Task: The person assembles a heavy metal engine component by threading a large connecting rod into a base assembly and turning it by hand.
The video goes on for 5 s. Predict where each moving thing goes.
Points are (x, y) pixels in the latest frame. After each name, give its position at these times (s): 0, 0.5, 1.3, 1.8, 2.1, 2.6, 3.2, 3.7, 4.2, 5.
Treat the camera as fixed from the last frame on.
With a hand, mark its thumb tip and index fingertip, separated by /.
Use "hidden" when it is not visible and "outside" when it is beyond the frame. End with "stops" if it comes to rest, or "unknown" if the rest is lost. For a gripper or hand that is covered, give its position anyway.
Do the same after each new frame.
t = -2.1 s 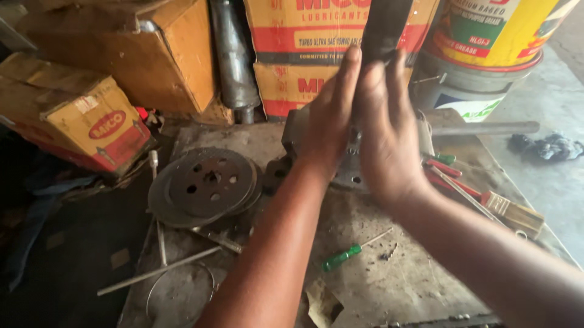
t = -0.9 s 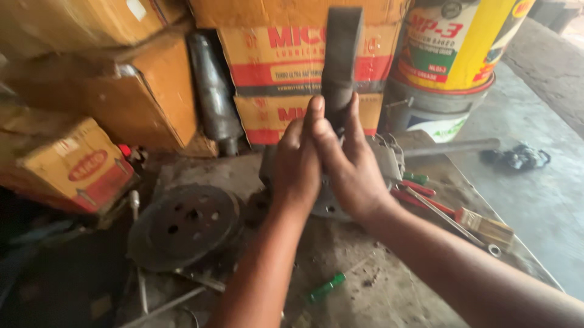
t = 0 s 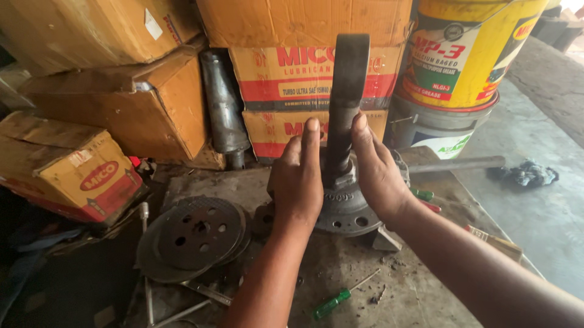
left hand: (310, 125)/(323, 140) (302, 139)/(320, 163) (341, 161)/(333, 147) (349, 144)/(334, 122) (345, 141)/(332, 127) (357, 159)/(338, 138) (356, 172)/(340, 147) (350, 166)/(336, 152) (345, 164)/(336, 141) (344, 163)/(333, 151)
right hand: (361, 122)/(341, 111) (321, 155)/(340, 135) (328, 154)/(330, 122) (345, 76)/(350, 60) (302, 72)/(350, 27) (325, 87)/(380, 28) (304, 126)/(335, 106) (315, 124)/(323, 111) (310, 112)/(326, 104) (317, 123)/(318, 107)

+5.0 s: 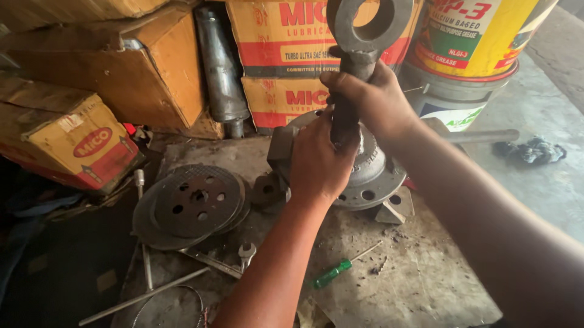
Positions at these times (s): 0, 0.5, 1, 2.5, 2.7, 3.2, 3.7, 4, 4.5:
left hand: (358, 126)/(346, 114) (356, 126)/(340, 118) (353, 129)/(333, 116) (358, 128)/(331, 124) (362, 127)/(341, 106) (356, 131)/(342, 111) (358, 128)/(342, 115) (360, 128)/(340, 105) (357, 132)/(349, 119)
right hand: (330, 81)/(331, 64) (337, 89)/(335, 75) (323, 104)/(356, 79) (329, 120)/(356, 94) (335, 111)/(352, 86) (334, 111)/(362, 91) (328, 117)/(347, 79) (342, 111)/(344, 84) (335, 116)/(356, 105)

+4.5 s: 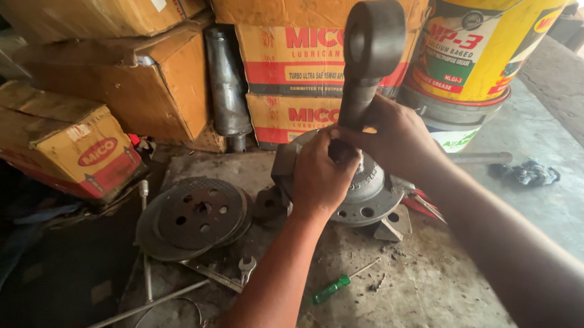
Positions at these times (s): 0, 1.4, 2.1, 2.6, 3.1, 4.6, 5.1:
left hand: (358, 149)/(350, 136) (358, 147)/(343, 134) (357, 147)/(342, 133) (358, 147)/(341, 132) (356, 150)/(342, 133) (358, 151)/(334, 137) (360, 150)/(346, 138)
right hand: (337, 133)/(357, 123) (337, 131)/(362, 119) (341, 127)/(364, 113) (340, 126)/(373, 107) (336, 130)/(359, 107) (335, 140)/(353, 106) (338, 147)/(353, 99)

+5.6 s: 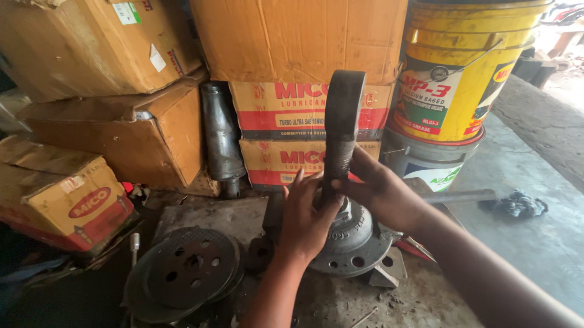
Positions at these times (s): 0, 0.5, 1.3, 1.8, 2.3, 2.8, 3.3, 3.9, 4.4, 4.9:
threaded steel rod with ring eye: (340, 147) (339, 146) (340, 145) (341, 148) (341, 145) (338, 147) (346, 134) (341, 132) (340, 143) (349, 165)
left hand: (344, 196)/(333, 174) (340, 189)/(338, 180) (341, 197)/(336, 165) (350, 193)/(328, 166) (342, 192)/(327, 174) (343, 188)/(340, 174) (341, 179)/(324, 162) (343, 179)/(333, 159) (342, 182)/(325, 169) (355, 178)/(341, 162)
right hand: (334, 187)/(331, 140) (339, 183)/(355, 124) (329, 187)/(341, 139) (331, 179)/(342, 155) (326, 190)/(335, 152) (338, 176)/(337, 146) (328, 175)/(336, 152) (338, 168)/(350, 155) (326, 173)/(349, 161) (342, 175)/(345, 169)

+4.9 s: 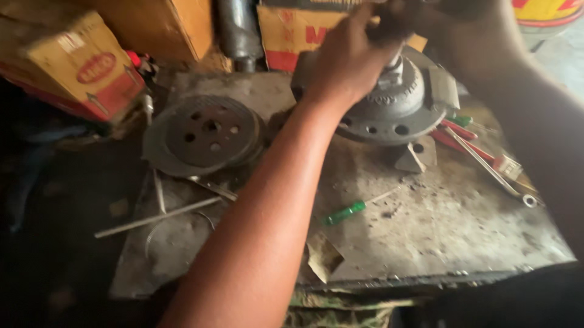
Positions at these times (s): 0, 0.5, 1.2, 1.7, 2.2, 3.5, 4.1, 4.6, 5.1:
threaded steel rod with ring eye: (406, 7) (401, 5) outside outside outside outside outside outside outside
left hand: (410, 28)/(391, 12) (410, 19)/(393, 1) (394, 24)/(377, 36) (403, 13)/(372, 15) (401, 28)/(375, 26) (399, 15)/outside (396, 27)/(380, 2) (327, 47)/(299, 42) (340, 100)/(347, 88)
right hand: (397, 17)/(400, 12) (392, 10)/(395, 2) outside outside outside outside (395, 2)/outside (387, 16)/outside (383, 21)/outside

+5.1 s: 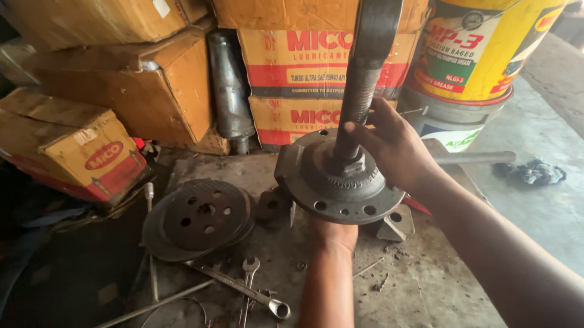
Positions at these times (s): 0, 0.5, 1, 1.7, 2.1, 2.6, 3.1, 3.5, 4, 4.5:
left hand: (323, 181)/(329, 167) (341, 191)/(345, 181) (388, 289)/(380, 269) (355, 130)/(356, 112) (361, 126)/(338, 118) (358, 135)/(354, 114) (354, 134)/(337, 116) (360, 125)/(361, 113) (362, 138)/(344, 120) (357, 140)/(345, 123)
right hand: (348, 129)/(359, 106) (342, 123)/(359, 100) (356, 128)/(361, 94) (363, 114)/(365, 90) (357, 121)/(360, 98) (348, 118)/(376, 103) (347, 129)/(359, 93) (356, 113)/(372, 87) (356, 118)/(352, 106) (343, 122)/(376, 104)

